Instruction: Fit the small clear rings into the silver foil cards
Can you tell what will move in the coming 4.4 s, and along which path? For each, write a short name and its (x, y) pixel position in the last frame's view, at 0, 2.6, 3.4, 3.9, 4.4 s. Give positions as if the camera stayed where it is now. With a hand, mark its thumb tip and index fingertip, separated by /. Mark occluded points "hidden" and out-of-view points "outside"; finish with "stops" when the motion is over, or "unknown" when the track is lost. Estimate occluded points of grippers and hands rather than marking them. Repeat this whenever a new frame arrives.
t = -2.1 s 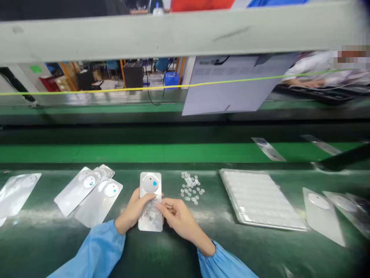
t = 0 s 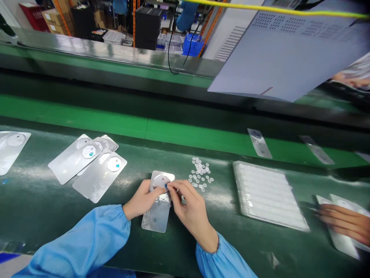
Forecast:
silver foil card: (158, 202) (154, 195) (159, 209) (159, 210) (155, 203)
small clear ring: hidden (183, 199) (174, 195) (171, 193) hidden
left hand: (167, 188)/(167, 192) (185, 203)/(183, 197) (170, 200)/(172, 179) (171, 197)/(159, 165) (172, 188)/(166, 176)
right hand: (172, 188)/(167, 187) (188, 202)/(172, 201) (175, 197)/(172, 201) (172, 195)/(170, 201) (181, 195)/(173, 199)

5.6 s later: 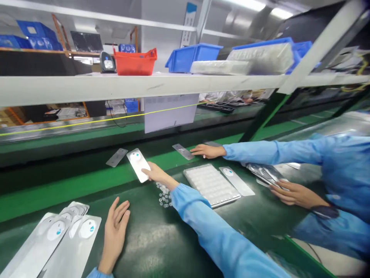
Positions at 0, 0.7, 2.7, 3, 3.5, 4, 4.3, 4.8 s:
silver foil card: (139, 165) (149, 248) (154, 231) (149, 245) (153, 242) (157, 243) (158, 245) (160, 245)
left hand: (127, 209)/(120, 198) (140, 219)/(143, 222) (140, 221)/(138, 221) (136, 220)/(135, 223) (137, 219)/(138, 221) (139, 224)/(138, 231) (140, 226)/(139, 232) (140, 226)/(139, 228)
right hand: (140, 176)/(141, 178) (152, 237)/(148, 233) unknown

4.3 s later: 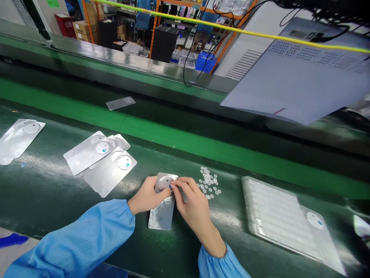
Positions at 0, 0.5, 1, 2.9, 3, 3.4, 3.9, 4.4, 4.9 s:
silver foil card: (163, 202) (164, 203) (165, 203) (171, 208) (173, 207) (178, 212) (175, 209) (172, 210) (179, 175)
small clear ring: hidden hidden hidden hidden hidden (188, 204) (184, 204) (178, 197) (177, 197)
left hand: (172, 189)/(168, 193) (172, 189)/(169, 190) (171, 188)/(171, 185) (177, 193)/(159, 161) (177, 195)/(169, 166) (187, 215)/(189, 202) (184, 209)/(185, 201) (183, 214)/(166, 165) unknown

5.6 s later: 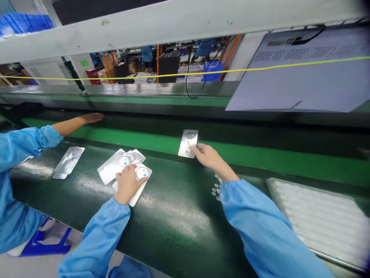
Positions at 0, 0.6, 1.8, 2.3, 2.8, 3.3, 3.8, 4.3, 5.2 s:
silver foil card: (188, 144) (165, 136) stops
silver foil card: (134, 185) (177, 201) (179, 213) (180, 211) (179, 209) (303, 251) outside stops
silver foil card: outside outside outside outside outside outside outside outside (182, 211)
left hand: (144, 176)/(137, 167) (185, 186)/(184, 184) (186, 200)/(190, 190) (186, 197)/(188, 190) (187, 192)/(183, 181) (237, 211)/(221, 189) (188, 186)/(179, 172) (192, 184)/(183, 175) (192, 195)/(192, 195)
right hand: (185, 146)/(188, 153) (184, 197)/(181, 200) (188, 197)/(183, 195) (196, 193)/(194, 196) outside (362, 272)/(328, 255) unknown

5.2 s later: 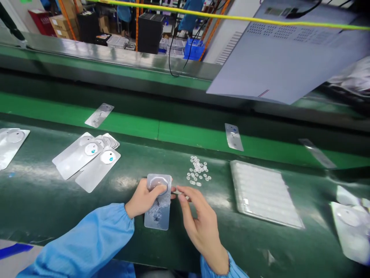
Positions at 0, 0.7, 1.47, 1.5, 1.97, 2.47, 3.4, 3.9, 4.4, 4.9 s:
silver foil card: (158, 202) (160, 205) (161, 211) (161, 211) (160, 210) (149, 202) (320, 205) stops
silver foil card: (234, 137) (234, 137) (234, 137) (234, 137) (234, 137) (234, 137) (234, 137) (234, 137) (210, 108) (210, 190)
left hand: (169, 186)/(168, 184) (168, 198)/(165, 198) (166, 198)/(166, 195) (166, 198)/(166, 195) (167, 198)/(168, 195) (179, 189)/(171, 179) (157, 161)/(153, 150) (102, 119)/(99, 116) (194, 123)/(185, 115) (197, 192)/(189, 183)
right hand: (182, 198)/(175, 189) (172, 192)/(166, 186) (171, 192)/(168, 190) (171, 193)/(168, 191) (175, 197)/(171, 195) outside (300, 193)/(281, 179) unknown

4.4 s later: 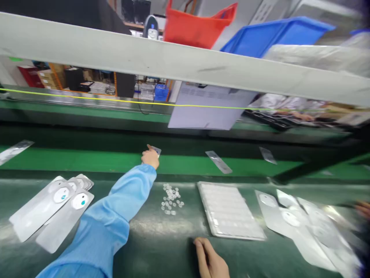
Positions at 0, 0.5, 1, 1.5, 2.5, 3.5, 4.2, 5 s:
silver foil card: (154, 154) (157, 220) (137, 241) (141, 249) (143, 256) stops
left hand: (163, 156)/(155, 149) (165, 225)/(161, 216) (144, 222)/(146, 209) (151, 229)/(155, 221) (152, 237)/(157, 224) (151, 240)/(155, 217) (150, 241)/(154, 218) (152, 237)/(154, 220)
right hand: (195, 243)/(190, 245) (164, 234)/(163, 254) (152, 253)/(150, 270) (154, 235)/(146, 227) (151, 234)/(148, 234) (153, 240)/(148, 239) (156, 239)/(152, 239) (154, 234)/(151, 234)

